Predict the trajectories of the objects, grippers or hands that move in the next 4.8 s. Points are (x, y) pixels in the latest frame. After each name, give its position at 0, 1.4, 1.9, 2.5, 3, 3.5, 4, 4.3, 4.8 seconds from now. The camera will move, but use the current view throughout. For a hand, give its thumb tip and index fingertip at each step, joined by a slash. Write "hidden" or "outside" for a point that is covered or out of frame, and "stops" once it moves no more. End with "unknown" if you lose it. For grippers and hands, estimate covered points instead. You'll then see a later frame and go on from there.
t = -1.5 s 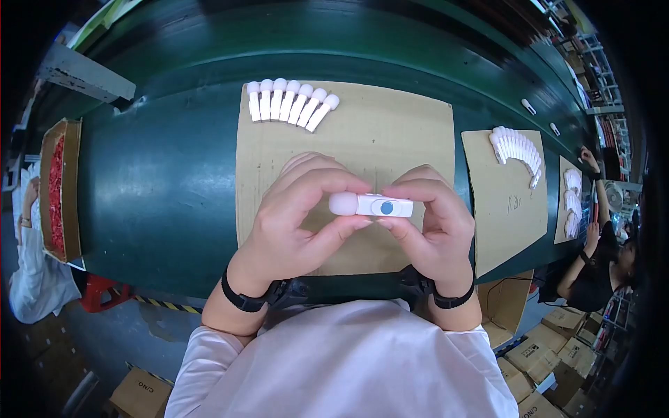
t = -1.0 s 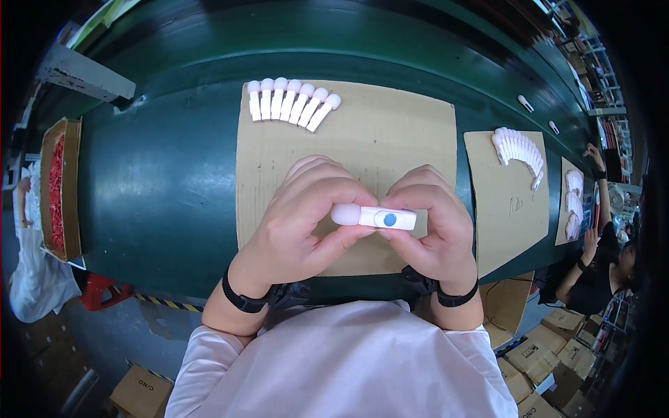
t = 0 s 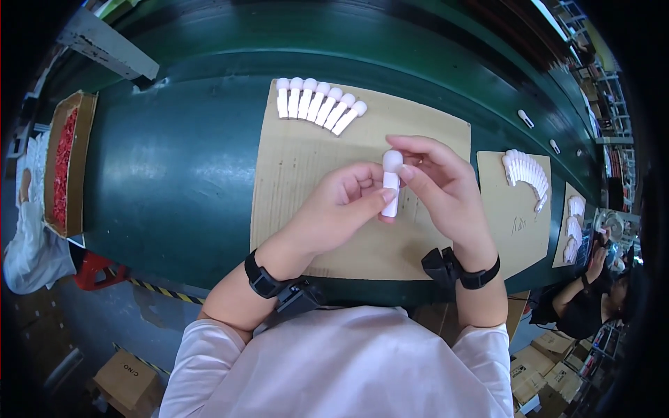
white mini wand massager: (391, 184) (359, 125) (364, 118) stops
white mini wand massager: (526, 118) (526, 118) (526, 118) (483, 84) (417, 181) (407, 190) (402, 200) (404, 200) (397, 201)
left hand: (391, 192)/(399, 186) (315, 133)/(295, 104) (309, 134)/(293, 107) (321, 144)/(319, 129) (374, 199)/(377, 165) (371, 201)/(374, 175) (376, 211)/(381, 185) (374, 213)/(386, 188) (384, 217)/(384, 195)
right hand: (403, 170)/(394, 153) (367, 111)/(375, 110) (416, 87)/(423, 80) (472, 90)/(476, 87) (399, 196)/(409, 177) (404, 205)/(406, 185) (394, 219)/(409, 187) (399, 217)/(411, 189) (395, 217)/(401, 197)

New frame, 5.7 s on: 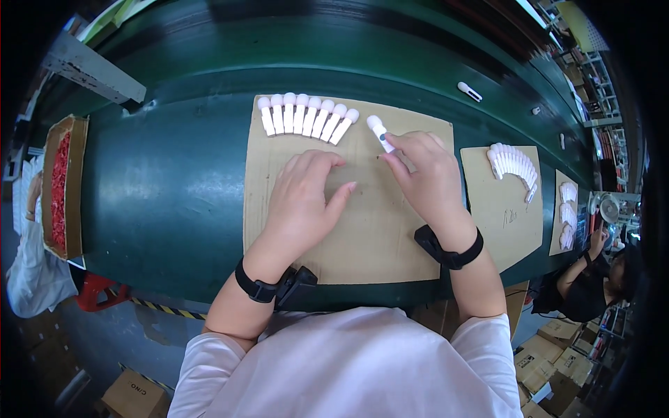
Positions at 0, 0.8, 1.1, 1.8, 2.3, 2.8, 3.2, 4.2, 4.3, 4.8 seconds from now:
white mini wand massager: (382, 135) (363, 129) stops
white mini wand massager: (469, 92) (469, 92) (469, 92) (395, 141) (370, 186) (368, 194) (359, 185) (373, 131) stops
white mini wand massager: (536, 110) (536, 110) (536, 110) (536, 110) (536, 110) (536, 110) (536, 110) (536, 110) (536, 110) (473, 69)
left hand: (349, 187)/(338, 165) (346, 192)/(339, 173) (345, 192)/(338, 174) (353, 189)/(347, 176) (357, 198)/(355, 178) (359, 207)/(360, 185) (359, 196)/(349, 148) (350, 191)/(342, 163) (353, 191)/(344, 163) (347, 192)/(340, 166)
right hand: (391, 158)/(391, 138) (366, 154)/(366, 137) (415, 103)/(419, 88) (404, 152)/(406, 137) (384, 203)/(393, 181) (386, 211)/(397, 191) (380, 200)/(382, 179) (378, 117)/(380, 118) (380, 116)/(382, 117) (466, 71)/(468, 65)

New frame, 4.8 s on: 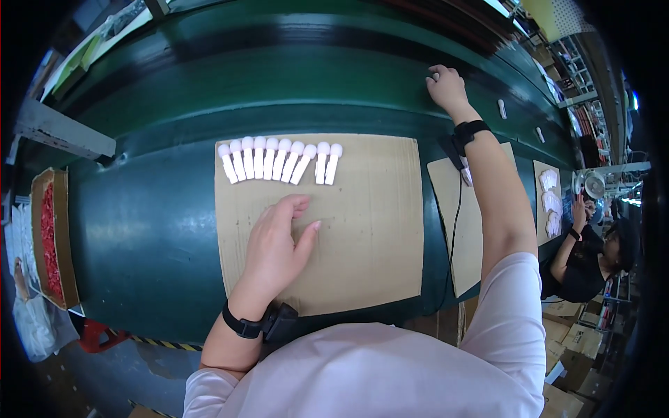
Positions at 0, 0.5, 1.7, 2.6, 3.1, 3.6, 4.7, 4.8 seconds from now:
white mini wand massager: (435, 76) (417, 78) (310, 269) (346, 188) (344, 166) stops
white mini wand massager: (502, 109) (502, 109) (502, 109) (502, 109) (502, 109) (455, 86) (325, 254) (323, 262)
left hand: (315, 227)/(305, 203) (315, 227)/(304, 205) (332, 255)/(329, 226) (326, 228)/(310, 195) (325, 229)/(315, 201) (322, 231)/(313, 203) (325, 244)/(323, 217) (327, 248)/(322, 219)
right hand: (429, 78)/(431, 70) (414, 82)/(419, 78) (339, 258)/(354, 242) (355, 164)/(354, 155) (353, 146)/(357, 143) (449, 86)/(460, 87) (360, 240)/(364, 221) (359, 243)/(363, 223)

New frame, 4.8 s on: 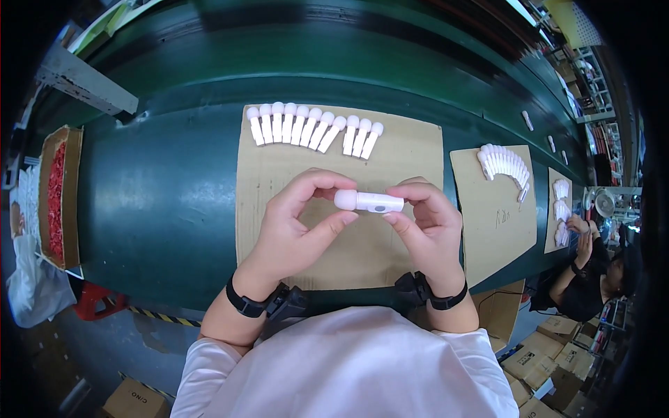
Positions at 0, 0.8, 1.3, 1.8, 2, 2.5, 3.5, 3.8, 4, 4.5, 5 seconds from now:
white mini wand massager: (369, 202) (356, 217) (368, 195) (386, 151) (379, 147) (382, 142) stops
white mini wand massager: (527, 120) (527, 120) (527, 120) (527, 120) (527, 120) (527, 120) (433, 118) (384, 201) (376, 211) (367, 226) (356, 215)
left hand: (351, 216)/(349, 185) (361, 233)/(359, 211) (356, 209)/(362, 188) (353, 205)/(348, 183) (353, 206)/(348, 184) (348, 207)/(344, 185) (349, 209)/(347, 186) (357, 214)/(359, 192) (356, 221)/(357, 191) (363, 233)/(361, 207) (364, 229)/(363, 197)
right hand: (383, 215)/(390, 195) (364, 233)/(375, 216) (375, 197)/(382, 170) (390, 140)/(394, 137) (384, 136)/(388, 135) (428, 104)/(433, 102) (436, 139)/(436, 129) (392, 216)/(396, 198) (388, 221)/(394, 202) (383, 232)/(392, 213) (374, 228)/(380, 205)

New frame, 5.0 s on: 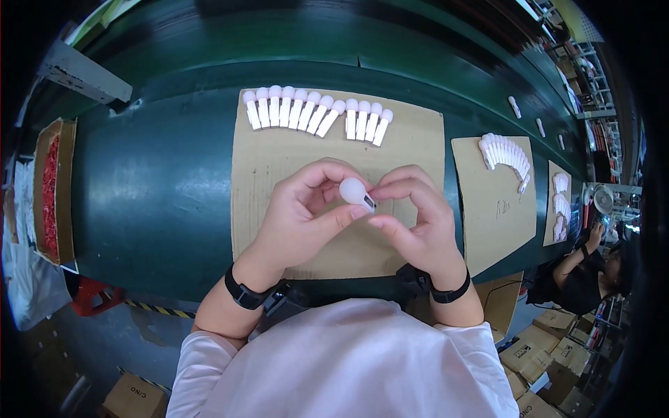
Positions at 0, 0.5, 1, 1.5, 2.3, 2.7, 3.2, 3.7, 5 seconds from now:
white mini wand massager: (359, 195) (391, 152) (393, 132) stops
white mini wand massager: (514, 107) (514, 107) (514, 107) (495, 91) (403, 173) (386, 204) (373, 212) (373, 218) (406, 146)
left hand: (364, 215)/(363, 181) (360, 198)/(349, 170) (352, 196)/(344, 171) (347, 194)/(339, 170) (357, 195)/(354, 172) (357, 204)/(358, 184) (363, 222)/(361, 197) (372, 235)/(365, 207) (355, 193)/(344, 160)
right hand: (374, 214)/(381, 190) (399, 142)/(401, 129) (404, 115)/(405, 113) (487, 92)/(500, 85) (400, 189)/(399, 173) (392, 207)/(393, 188) (383, 221)/(391, 197) (377, 229)/(384, 208) (410, 135)/(412, 131)

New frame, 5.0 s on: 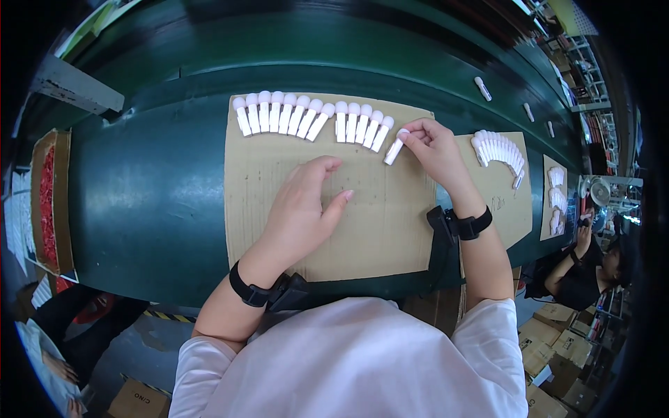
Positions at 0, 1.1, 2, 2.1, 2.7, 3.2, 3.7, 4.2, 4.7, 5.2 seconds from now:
white mini wand massager: (482, 89) (462, 80) (400, 212) (396, 211) (371, 221) (365, 219) (353, 214) (345, 211) (342, 208) (336, 212)
left hand: (347, 197)/(335, 164) (332, 198)/(331, 171) (338, 207)/(343, 195) (340, 208)/(346, 196) (358, 236)/(357, 207) (355, 232)/(356, 208) (351, 226)/(355, 203) (355, 228)/(355, 201) (354, 223)/(354, 199) (354, 225)/(353, 205)
right hand: (401, 136)/(403, 131) (458, 83)/(467, 83) (365, 222)/(373, 207) (368, 222)/(376, 204) (372, 230)/(391, 215) (373, 232)/(395, 212) (369, 223)/(385, 208) (371, 219)/(385, 212) (370, 222)/(382, 215) (379, 221)/(384, 207)

